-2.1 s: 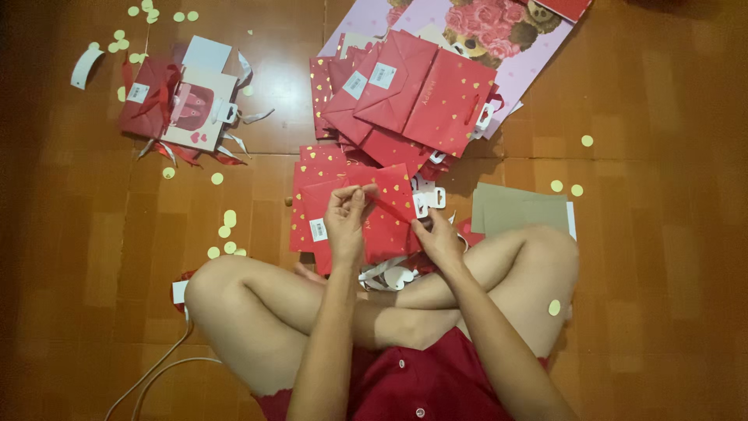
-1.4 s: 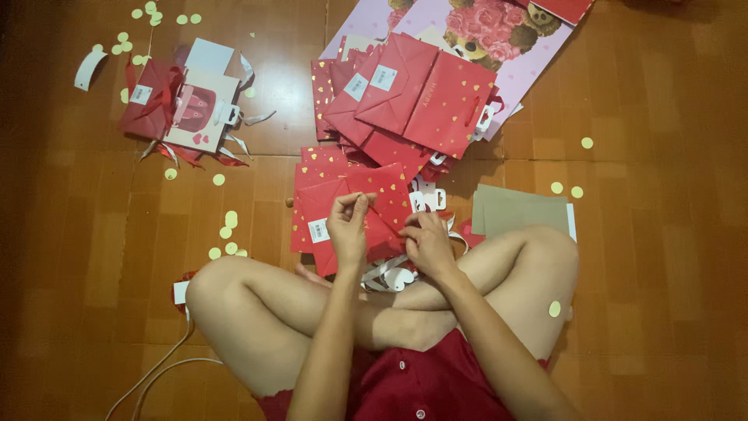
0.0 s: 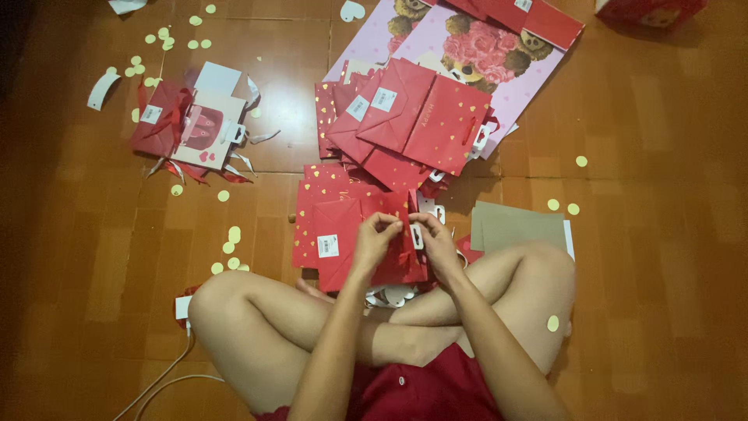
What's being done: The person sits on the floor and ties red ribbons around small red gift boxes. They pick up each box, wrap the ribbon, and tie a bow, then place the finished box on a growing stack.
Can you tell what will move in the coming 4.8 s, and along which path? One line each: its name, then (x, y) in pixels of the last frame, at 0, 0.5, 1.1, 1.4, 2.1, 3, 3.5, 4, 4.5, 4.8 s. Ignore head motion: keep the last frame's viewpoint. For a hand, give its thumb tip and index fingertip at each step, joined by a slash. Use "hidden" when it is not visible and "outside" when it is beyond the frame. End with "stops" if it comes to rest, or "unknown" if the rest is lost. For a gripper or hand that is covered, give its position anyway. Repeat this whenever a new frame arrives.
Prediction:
red gift bag with gold hearts: (362, 240) (368, 242) (371, 241) (370, 241) (361, 235) (366, 229) (442, 115) (423, 117) stops
left hand: (400, 223)/(398, 222) (389, 220)/(398, 225) (397, 224)/(404, 230) (419, 240)/(408, 230) (403, 242)/(388, 215) (413, 235)/(391, 202) (392, 224)/(374, 200) (378, 227)/(355, 190) (275, 212)/(226, 170) (272, 207)/(222, 177)
right hand: (416, 223)/(407, 220) (412, 227)/(409, 229) (464, 214)/(460, 212) (469, 213)/(465, 210) (412, 240)/(411, 239) (418, 248)/(415, 242) (501, 149)/(496, 141) (382, 222)/(374, 194) (271, 215)/(253, 177) (259, 219)/(244, 175)

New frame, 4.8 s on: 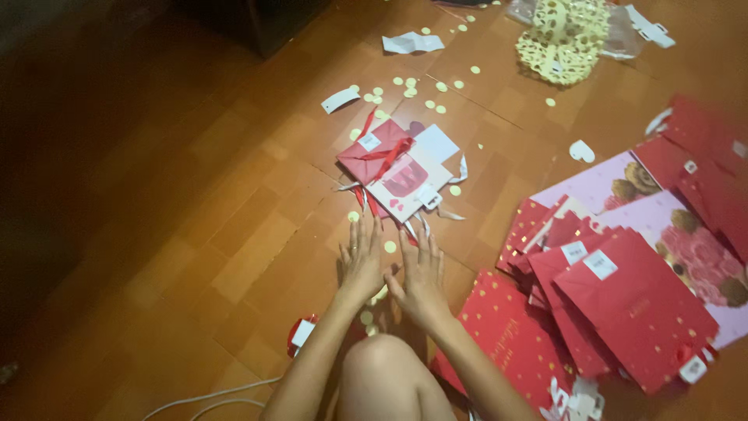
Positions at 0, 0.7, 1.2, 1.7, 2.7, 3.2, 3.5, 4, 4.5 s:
bunch of red and white ribbons: (380, 210) (390, 211) (402, 242) (403, 243) (529, 332) (547, 399) (537, 413) outside outside
left hand: (397, 268)/(374, 217) (393, 227)/(393, 220) (393, 257)/(388, 238) (398, 262)/(395, 238) (509, 358)/(523, 321) (505, 380)/(507, 361) (490, 402)/(495, 374) (484, 396)/(486, 389) (497, 397)/(508, 373)
right hand: (388, 276)/(405, 233) (400, 225)/(402, 204) (401, 257)/(416, 228) (397, 254)/(398, 243) (515, 347)/(510, 336) (546, 392)/(546, 373) (528, 403)/(542, 378) (530, 414)/(529, 393) (521, 410)/(524, 381)

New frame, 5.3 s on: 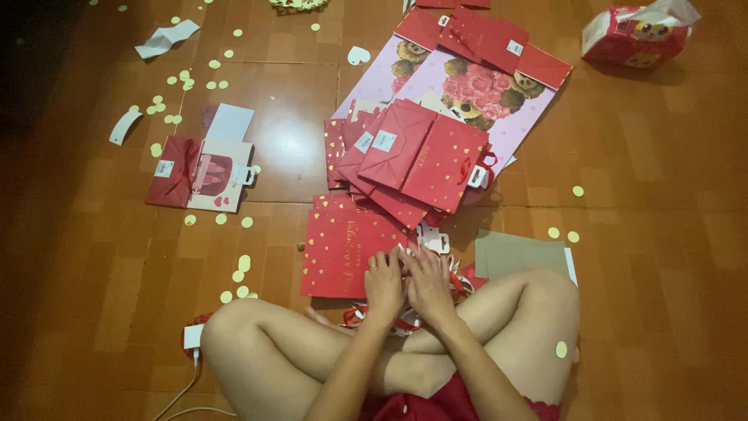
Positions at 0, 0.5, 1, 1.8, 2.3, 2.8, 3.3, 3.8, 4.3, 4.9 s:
left hand: (405, 277)/(394, 248) (406, 279)/(393, 249) (397, 270)/(383, 243) (394, 283)/(375, 251) (397, 285)/(376, 249) (394, 281)/(385, 254) (371, 265)/(375, 243) (415, 264)/(397, 244) (402, 264)/(399, 258) (400, 261)/(399, 254)
right hand: (411, 280)/(407, 252) (416, 280)/(422, 254) (414, 278)/(422, 252) (413, 271)/(413, 261) (405, 284)/(409, 279) (420, 270)/(418, 263) (412, 275)/(411, 264) (416, 278)/(413, 268) (446, 254)/(444, 241) (452, 245)/(450, 232)

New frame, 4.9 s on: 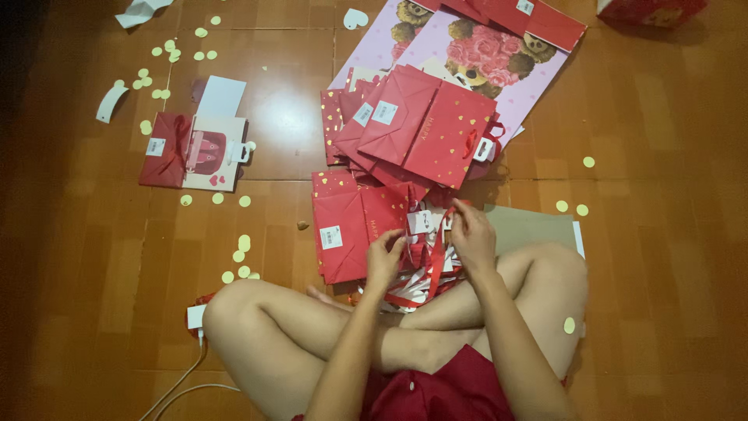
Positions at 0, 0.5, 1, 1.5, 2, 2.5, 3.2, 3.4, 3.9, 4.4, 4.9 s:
left hand: (403, 238)/(401, 231) (404, 236)/(398, 224) (406, 246)/(408, 229) (418, 251)/(411, 241) (435, 257)/(425, 249) (433, 267)/(428, 263) (427, 240)/(407, 226) (428, 245)/(407, 228) (417, 242)/(404, 231) (406, 241)/(406, 232) (409, 240)/(408, 234)
right hand: (456, 220)/(454, 207) (420, 246)/(416, 239) (414, 249)/(407, 246) (429, 223)/(419, 229) (445, 217)/(436, 215) (448, 214)/(439, 210) (452, 215)/(447, 206) (493, 199)/(483, 196) (425, 226)/(421, 218) (413, 237)/(414, 233) (413, 236)/(414, 233)

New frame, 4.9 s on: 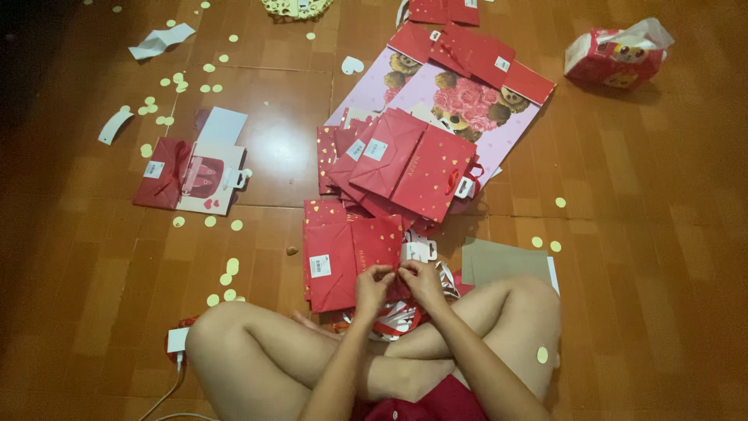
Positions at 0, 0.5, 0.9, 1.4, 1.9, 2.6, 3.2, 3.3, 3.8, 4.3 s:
left hand: (395, 270)/(393, 264) (394, 261)/(396, 260) (352, 246)/(355, 244) (352, 232)/(355, 231) (383, 251)/(384, 245) (385, 256)/(383, 253) (397, 260)/(390, 257) (403, 264)/(388, 260) (383, 255)/(374, 258) (380, 259)/(370, 253)
right hand: (398, 266)/(399, 263) (401, 254)/(404, 262) (398, 263)/(408, 247) (406, 275)/(393, 263) (409, 259)/(412, 243) (398, 269)/(395, 248) (403, 264)/(401, 259) (406, 269)/(400, 256) (446, 240)/(440, 236) (404, 280)/(398, 286)

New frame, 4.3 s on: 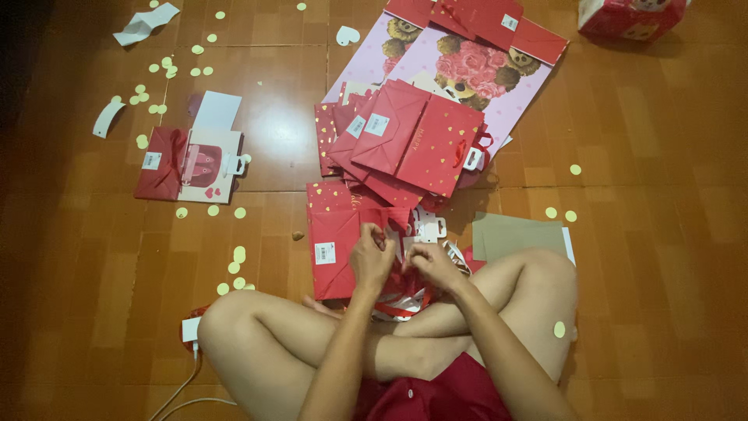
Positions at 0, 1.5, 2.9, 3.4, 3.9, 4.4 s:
red gift bag with gold hearts: (356, 250) (422, 134) (411, 141) stops
red gift bag with gold hearts: (331, 200) (331, 200) (357, 236) stops
left hand: (388, 239)/(378, 233) (389, 239)/(375, 220) (407, 258)/(371, 233) (391, 243)/(386, 242) (390, 245)/(389, 244) (399, 248)/(393, 244)
right hand: (414, 259)/(408, 265) (451, 166)/(473, 142) (394, 284)/(388, 281) (431, 259)/(443, 250) (437, 240)/(444, 216) (408, 256)/(415, 250)

